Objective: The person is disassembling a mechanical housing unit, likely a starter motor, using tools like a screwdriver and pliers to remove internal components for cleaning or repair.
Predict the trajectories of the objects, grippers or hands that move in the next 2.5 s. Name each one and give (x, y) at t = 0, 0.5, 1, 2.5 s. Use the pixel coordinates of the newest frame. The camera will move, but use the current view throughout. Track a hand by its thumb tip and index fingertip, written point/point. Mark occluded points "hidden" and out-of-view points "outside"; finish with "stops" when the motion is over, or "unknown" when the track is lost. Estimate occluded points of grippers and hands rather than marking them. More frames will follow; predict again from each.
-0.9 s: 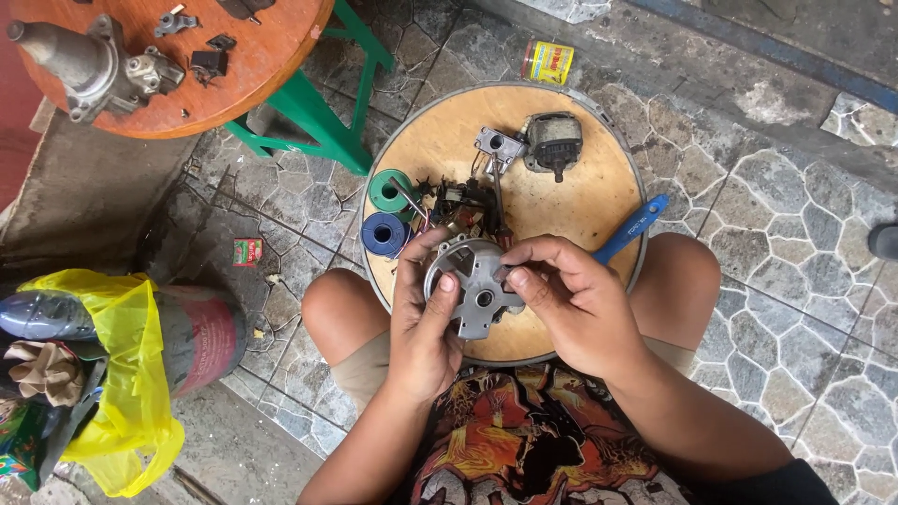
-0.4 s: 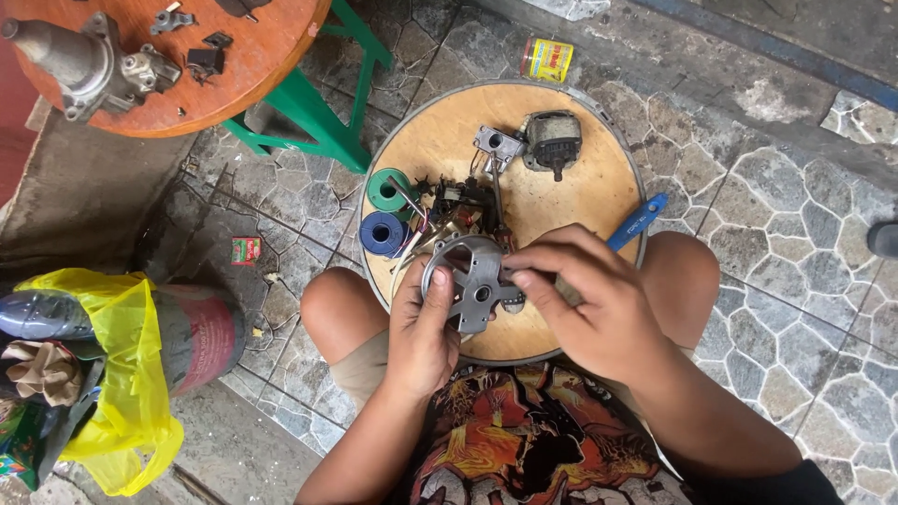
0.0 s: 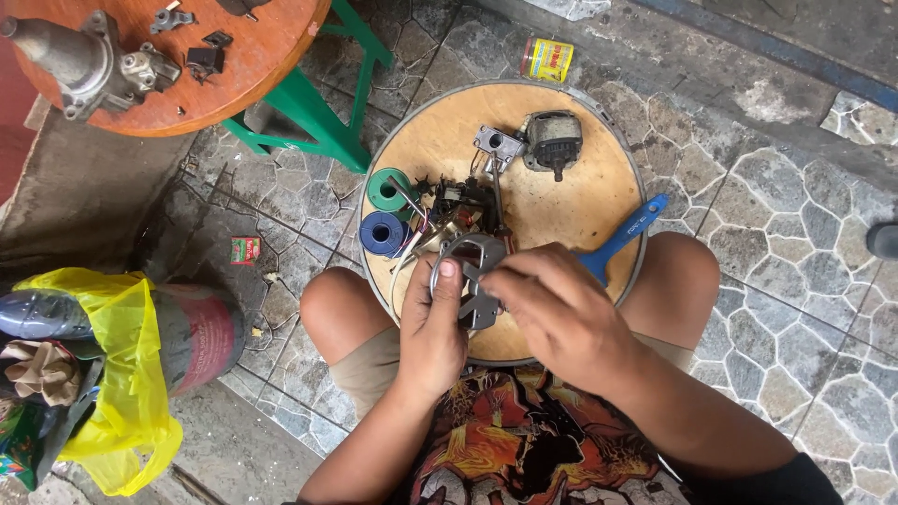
gray metal motor housing: (469, 279) (466, 280) (469, 281) (478, 301)
right hand: (507, 286)/(482, 279) (496, 295)/(462, 296) (503, 286)/(479, 277) (500, 292)/(491, 279)

